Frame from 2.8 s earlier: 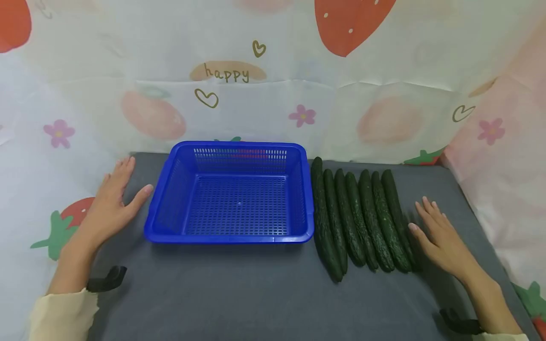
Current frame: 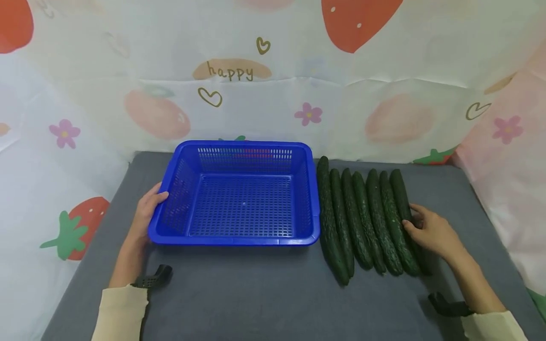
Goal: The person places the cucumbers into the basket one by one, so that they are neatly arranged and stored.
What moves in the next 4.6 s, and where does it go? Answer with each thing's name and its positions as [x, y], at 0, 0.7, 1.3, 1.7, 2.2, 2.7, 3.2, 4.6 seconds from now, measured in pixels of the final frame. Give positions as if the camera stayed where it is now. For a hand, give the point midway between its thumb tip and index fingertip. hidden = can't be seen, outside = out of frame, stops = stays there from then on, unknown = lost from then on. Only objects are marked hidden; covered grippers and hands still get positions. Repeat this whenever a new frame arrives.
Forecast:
dark green cucumber: [407, 221] [408, 221] [411, 216] [401, 204] [375, 193] [349, 189] [329, 174] [238, 197]
right hand: [394, 210] [395, 209] [398, 208] [391, 198] [365, 190] [346, 190] [324, 177] [246, 199]

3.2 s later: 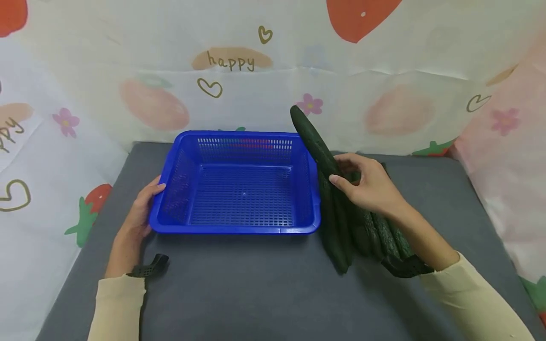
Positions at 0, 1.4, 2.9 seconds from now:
dark green cucumber: [328, 166] [239, 187] [241, 223]
right hand: [324, 168] [247, 190] [272, 188]

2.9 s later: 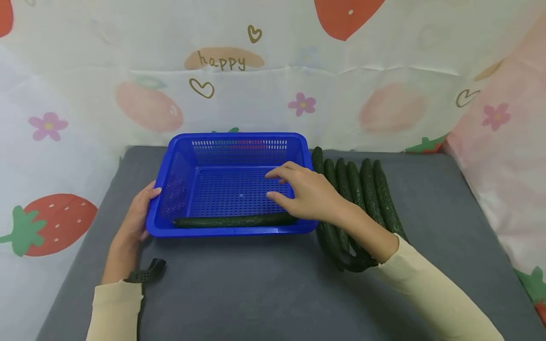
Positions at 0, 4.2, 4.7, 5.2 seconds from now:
right hand: [265, 186] [374, 200] [376, 202] [377, 204]

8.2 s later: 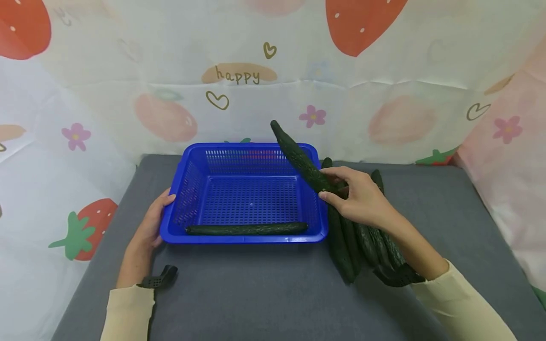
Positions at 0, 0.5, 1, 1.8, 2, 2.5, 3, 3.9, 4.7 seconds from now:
dark green cucumber: [317, 178] [280, 177] [255, 183] [249, 211] stops
right hand: [314, 183] [286, 184] [267, 188] [256, 182] [260, 181] [275, 182] [295, 182] [334, 188] [362, 196]

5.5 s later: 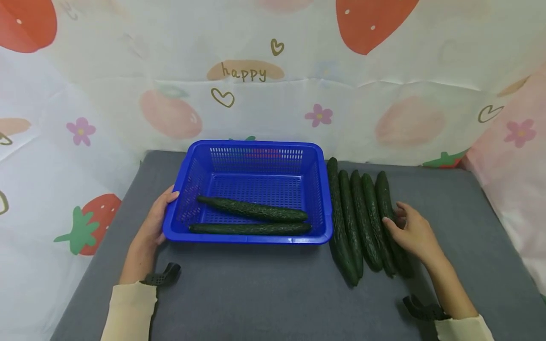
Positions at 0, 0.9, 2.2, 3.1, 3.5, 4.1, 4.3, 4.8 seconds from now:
dark green cucumber: [389, 223] [389, 222] [388, 211] [367, 196] [351, 190] [323, 182] [316, 181] [288, 181]
right hand: [378, 209] [378, 216] [377, 205] [359, 197] [347, 192] [325, 188] [318, 187] [291, 186]

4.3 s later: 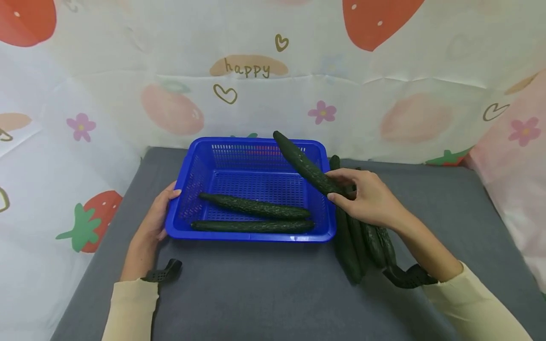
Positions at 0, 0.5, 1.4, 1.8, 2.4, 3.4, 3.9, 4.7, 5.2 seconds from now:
dark green cucumber: [321, 180] [291, 179] [261, 211] stops
right hand: [321, 185] [294, 184] [263, 179] [282, 175] [312, 172] [348, 186] [363, 191] [370, 197] [370, 202]

